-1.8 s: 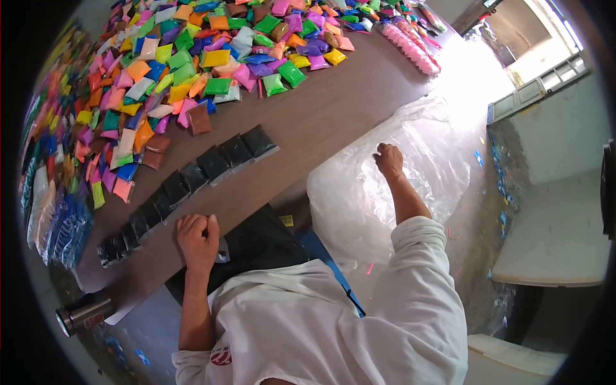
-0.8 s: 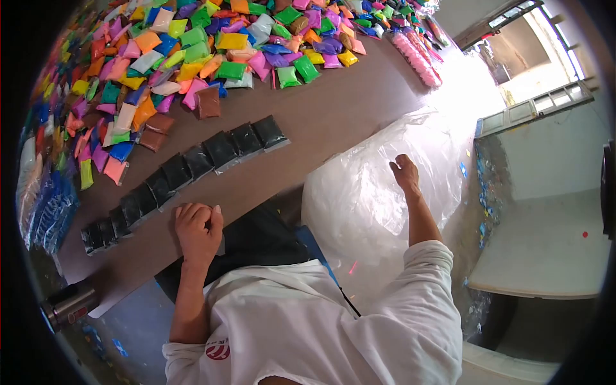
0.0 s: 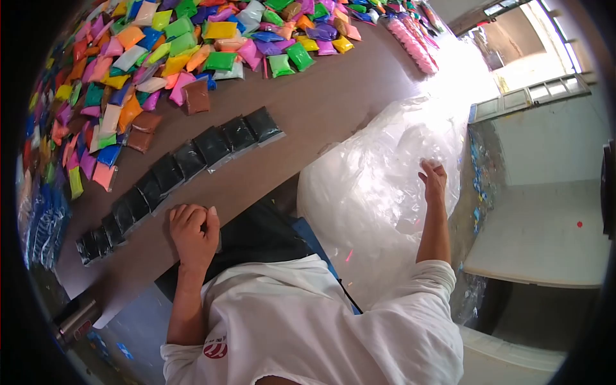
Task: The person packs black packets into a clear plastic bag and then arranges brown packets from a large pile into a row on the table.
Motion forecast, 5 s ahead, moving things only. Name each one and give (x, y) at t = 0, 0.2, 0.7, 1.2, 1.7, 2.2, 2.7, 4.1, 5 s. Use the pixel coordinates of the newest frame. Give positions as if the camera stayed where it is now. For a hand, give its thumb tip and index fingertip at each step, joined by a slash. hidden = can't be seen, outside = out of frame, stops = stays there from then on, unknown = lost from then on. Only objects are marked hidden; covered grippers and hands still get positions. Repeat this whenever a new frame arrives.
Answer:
clear plastic bag: hidden (437, 158) (456, 145) (366, 135) (320, 176) (344, 200) (346, 200) (278, 165) (224, 209)
left hand: (212, 209)/(207, 221) (212, 209)/(206, 222) (211, 210)/(206, 223) (200, 212)/(201, 226) (282, 207)/(277, 219) (324, 161)/(309, 168) (361, 176)/(346, 171) (212, 147)/(234, 158) (153, 200)/(175, 218)
right hand: (424, 161)/(426, 161) (435, 164)/(438, 165) (450, 151)/(452, 154) (381, 166)/(380, 159) (337, 203)/(339, 201) (363, 214)/(364, 210) (362, 220)/(364, 214) (387, 170)/(395, 156) (301, 155)/(305, 140)

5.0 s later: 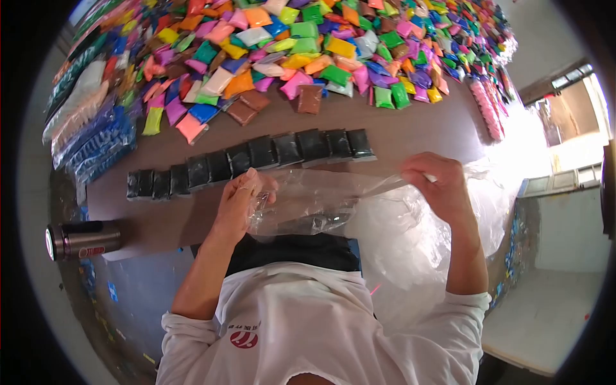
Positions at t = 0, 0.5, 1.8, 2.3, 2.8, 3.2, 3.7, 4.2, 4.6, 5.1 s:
clear plastic bag: (322, 200) (294, 205) (298, 200) (278, 207) (269, 203) (273, 209) (267, 213) (274, 188) (280, 187) (265, 194)
left hand: (251, 168)/(265, 192) (206, 188)/(223, 215) (215, 196)/(228, 207) (215, 200)/(229, 212) (208, 196)/(224, 209) (201, 193)/(218, 207) (214, 199)/(229, 211) (200, 185)/(218, 186) (219, 195)/(222, 190) (215, 196)/(224, 196)
right hand: (402, 177)/(408, 167) (368, 165)/(372, 167) (388, 164)/(396, 158) (320, 218)/(321, 184) (308, 209)/(311, 189) (320, 238)/(323, 232) (267, 262)/(270, 255) (256, 233)/(241, 216) (243, 233)/(229, 216) (284, 180)/(270, 165)

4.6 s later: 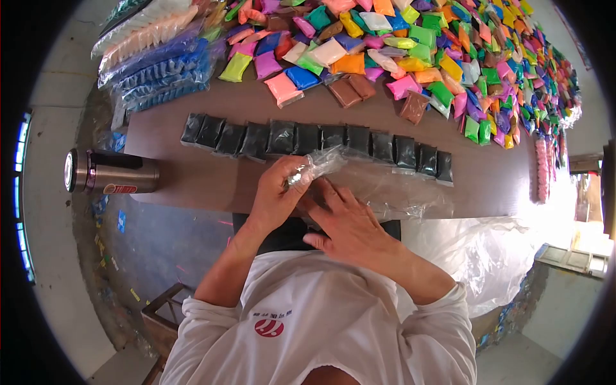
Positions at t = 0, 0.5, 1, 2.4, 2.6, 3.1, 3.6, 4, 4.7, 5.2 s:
clear plastic bag: (375, 188) (355, 188) (354, 192) (377, 207) (376, 206) (367, 205) (371, 206) (368, 207) (360, 197) (351, 195)
bunch of black packets: (436, 164) (436, 164) (436, 164) (436, 164) (436, 164) (432, 160) (431, 151) (434, 151) (359, 205) (318, 200)
right hand: (320, 222)/(311, 200) (393, 186)/(389, 167) (380, 164)/(377, 158) (478, 202)/(482, 185) (451, 183)/(454, 157) (436, 175)/(441, 146) (433, 163)/(435, 134) (432, 156)/(440, 134) (342, 215)/(363, 197) (305, 226)/(328, 186)

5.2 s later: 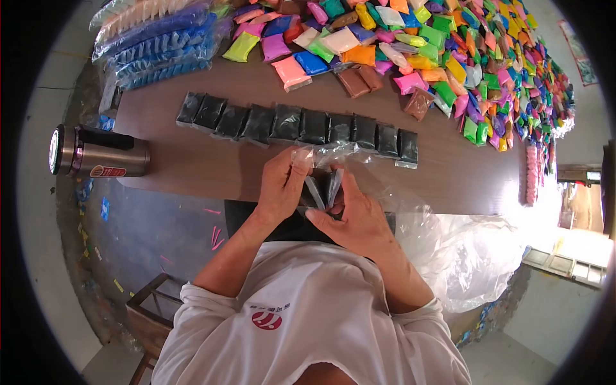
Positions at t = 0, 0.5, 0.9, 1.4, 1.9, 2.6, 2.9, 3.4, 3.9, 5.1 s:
clear plastic bag: (361, 185) (357, 185) (366, 182) (379, 186) (373, 192) (369, 191) (368, 190) (374, 183) (373, 188) (375, 192)
bunch of black packets: (398, 143) (398, 143) (398, 143) (398, 143) (400, 142) (406, 133) (434, 238) (351, 198) (344, 196) (340, 204)
left hand: (309, 154)/(311, 164) (302, 150)/(308, 165) (303, 149)/(310, 159) (320, 167)/(321, 160) (316, 166)/(315, 163) stops
right hand: (312, 215)/(336, 175) (305, 223)/(327, 191) (313, 209)/(332, 181) (362, 243)/(366, 211) (410, 158)/(411, 125) (404, 146)/(410, 116) (432, 252)/(431, 200) (344, 189)/(357, 173) (336, 210)/(352, 181) (377, 134)/(378, 105)

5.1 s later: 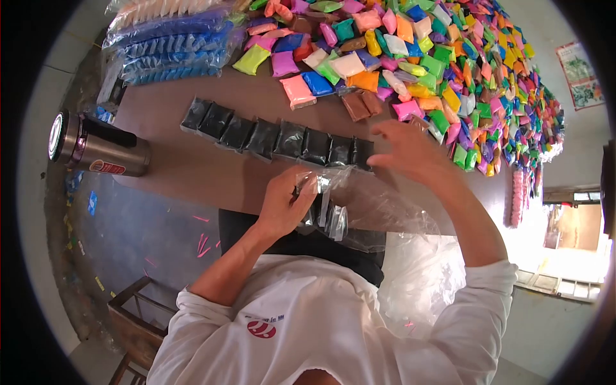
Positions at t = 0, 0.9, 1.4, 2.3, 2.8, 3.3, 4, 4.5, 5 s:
clear plastic bag: (371, 212) (365, 206) (367, 207) (372, 201) (367, 197) (359, 195) (355, 200) stops
bunch of black packets: (351, 152) (344, 147) (411, 153) (361, 211) (359, 210) (360, 210) stops
bunch of black packets: (302, 143) (302, 143) (302, 143) (302, 143) (302, 143) (302, 143) (302, 139) (291, 134) (375, 128)
right hand: (376, 158)/(378, 130) (354, 166)/(349, 123) (401, 166)/(404, 125) (363, 199)/(365, 195) (354, 203)/(360, 183) (371, 205)/(371, 189) (320, 157)/(316, 125) (296, 150)/(293, 118) (355, 150)/(360, 123)

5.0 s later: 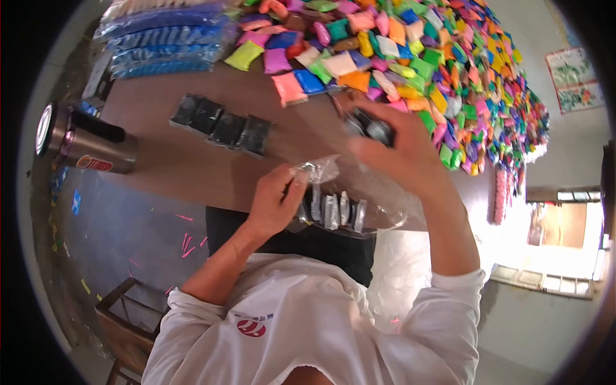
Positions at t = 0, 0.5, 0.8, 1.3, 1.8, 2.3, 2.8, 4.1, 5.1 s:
clear plastic bag: (346, 197) (356, 196) (359, 197) (356, 199) (339, 205) (332, 205) (349, 201) (355, 203) (355, 200)
bunch of black packets: (371, 127) (374, 215) (373, 213) (372, 216) (367, 220) (361, 221) (369, 217) stops
bunch of black packets: (241, 133) (241, 133) (241, 133) (241, 133) (241, 131) (234, 126) (307, 108) (393, 211) (386, 215)
right hand: (352, 148)/(356, 122) (370, 215)/(375, 202) (376, 216)/(383, 206) (391, 222)/(392, 219) (255, 147)/(268, 118) (234, 136)/(247, 114) (307, 132)/(313, 108) (390, 213)/(396, 204) (387, 219)/(387, 199)

